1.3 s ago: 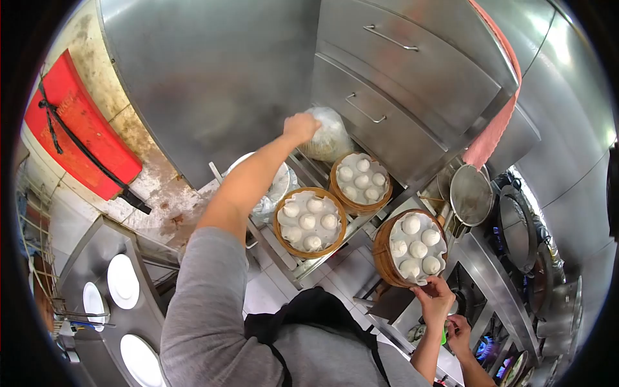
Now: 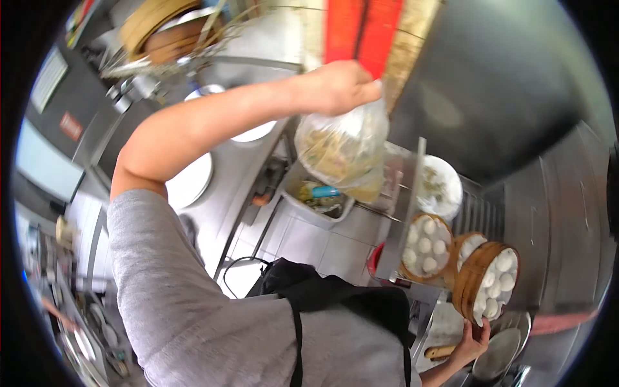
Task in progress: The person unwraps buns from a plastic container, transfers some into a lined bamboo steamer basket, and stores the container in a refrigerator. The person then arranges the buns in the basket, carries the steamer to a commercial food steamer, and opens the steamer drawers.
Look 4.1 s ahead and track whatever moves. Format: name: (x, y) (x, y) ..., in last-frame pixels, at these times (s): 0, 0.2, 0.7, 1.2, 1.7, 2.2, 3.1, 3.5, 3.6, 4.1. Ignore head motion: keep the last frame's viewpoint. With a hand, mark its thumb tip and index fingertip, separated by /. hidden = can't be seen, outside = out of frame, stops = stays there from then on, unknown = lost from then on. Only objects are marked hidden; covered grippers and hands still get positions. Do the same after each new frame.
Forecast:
clear plastic bag of food: (342, 147) (170, 218) (189, 239) (204, 238) (220, 237) (243, 221) stops
stacked brown bamboo steamers with buns: (487, 283) (486, 279) (461, 239) (498, 207) (478, 250) (481, 260) (482, 255) stops
left hand: (374, 90)/(357, 93) (188, 143)/(188, 149) (171, 239)/(169, 249) (201, 257)/(190, 252) (209, 235)/(199, 222) (329, 197)/(321, 195) (409, 169)/(407, 179) (412, 174)/(409, 180) (408, 175)/(406, 183) (410, 180)/(404, 194)
right hand: (465, 322)/(478, 316) (467, 319)/(482, 312) (457, 283)/(469, 275) (491, 230)/(499, 231) (465, 283)/(476, 281) (466, 277)/(476, 280) (472, 304)/(474, 303) (490, 261)/(489, 262) (493, 265)/(491, 266) (484, 254)/(487, 255)

